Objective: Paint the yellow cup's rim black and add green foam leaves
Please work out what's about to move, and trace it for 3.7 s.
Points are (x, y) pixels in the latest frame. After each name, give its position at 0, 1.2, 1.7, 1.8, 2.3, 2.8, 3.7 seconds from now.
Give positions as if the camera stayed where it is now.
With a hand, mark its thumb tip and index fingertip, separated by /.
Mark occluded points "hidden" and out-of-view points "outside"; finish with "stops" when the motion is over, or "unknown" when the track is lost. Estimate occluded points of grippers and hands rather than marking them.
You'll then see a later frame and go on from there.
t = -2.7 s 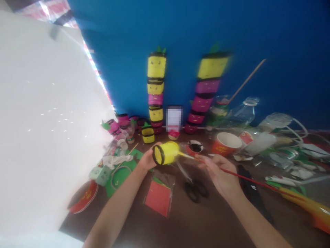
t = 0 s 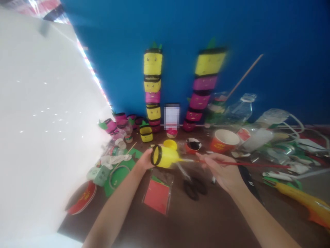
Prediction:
yellow cup with black rim: (164, 157) (163, 156) (163, 151) stops
right hand: (203, 159)/(205, 161) (202, 156)/(202, 157) (199, 158)/(197, 160) (198, 157)/(198, 158) (200, 155)/(199, 157) (203, 154)/(202, 158) (205, 154)/(205, 158)

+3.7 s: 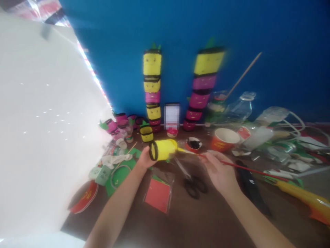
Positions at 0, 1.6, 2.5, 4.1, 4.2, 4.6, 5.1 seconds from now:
long red paintbrush: (227, 163) (226, 163) (221, 166) (222, 165) (223, 164) (224, 163) (220, 166)
right hand: (205, 152)/(205, 157) (203, 154)/(202, 157) (197, 159)/(198, 157) (199, 155)/(197, 158) (199, 154)/(198, 158) (202, 154)/(201, 159) (200, 154)/(195, 159)

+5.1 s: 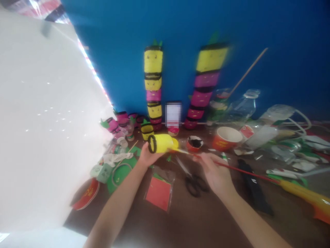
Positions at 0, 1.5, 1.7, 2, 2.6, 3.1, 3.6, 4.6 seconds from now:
yellow cup with black rim: (160, 143) (160, 144) (158, 143) (155, 137) (159, 140) (162, 142) (163, 145) (163, 147)
long red paintbrush: (222, 165) (214, 165) (221, 165) (221, 165) (193, 169) (174, 157) (179, 159) (187, 158)
left hand: (149, 140)/(159, 136) (149, 140)/(160, 136) (147, 139)/(158, 136) (145, 138)/(154, 134) (148, 140)/(155, 135) (152, 143)/(156, 137) (150, 144)/(157, 138) (152, 148)/(159, 137)
right hand: (201, 153)/(196, 158) (197, 155)/(192, 159) (201, 152)/(199, 156) (202, 152)/(202, 154) (172, 152)/(188, 135) (160, 149)/(181, 132) (162, 151)/(180, 131) (169, 148)/(181, 128)

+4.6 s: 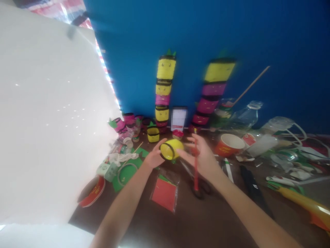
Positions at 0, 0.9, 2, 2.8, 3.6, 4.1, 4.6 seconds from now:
yellow cup with black rim: (172, 149) (162, 139) (170, 150) stops
long red paintbrush: (196, 161) (208, 144) (231, 170) (238, 170) (233, 170) (235, 170) (231, 170)
left hand: (160, 150)/(167, 140) (152, 142)/(161, 136) (158, 148)/(168, 144) stops
right hand: (179, 150)/(190, 132) (186, 143)/(186, 152) (208, 158)/(208, 160) (213, 157)/(212, 158) (211, 158)/(210, 160) (212, 158)/(212, 161) (210, 159)/(209, 160)

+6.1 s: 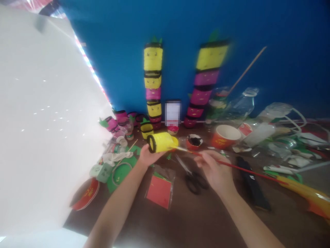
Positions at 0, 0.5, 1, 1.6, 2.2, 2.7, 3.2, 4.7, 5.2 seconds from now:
long red paintbrush: (223, 163) (221, 163) (225, 165) (229, 164) (227, 161) (217, 159) (218, 160) (219, 160) (211, 161)
right hand: (201, 152)/(200, 154) (201, 151)/(200, 154) (199, 156)/(202, 154) (204, 154)/(207, 153) (204, 153)/(207, 153) (200, 152)/(203, 154) (202, 152)/(203, 154) (202, 153)/(204, 155) (197, 156)/(198, 156)

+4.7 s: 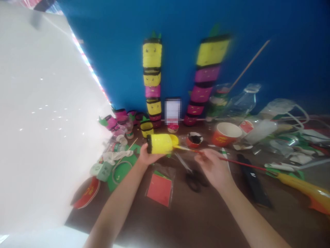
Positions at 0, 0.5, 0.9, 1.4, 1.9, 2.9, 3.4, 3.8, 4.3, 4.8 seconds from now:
long red paintbrush: (220, 158) (212, 159) (209, 158) (208, 157) (219, 160) (224, 160) (219, 161) stops
right hand: (203, 151)/(205, 153) (197, 154)/(199, 154) (198, 155)/(200, 156) (196, 154)/(196, 156) (204, 153)/(203, 154) (204, 151)/(204, 153) (202, 151)/(200, 154) (199, 152)/(197, 154) stops

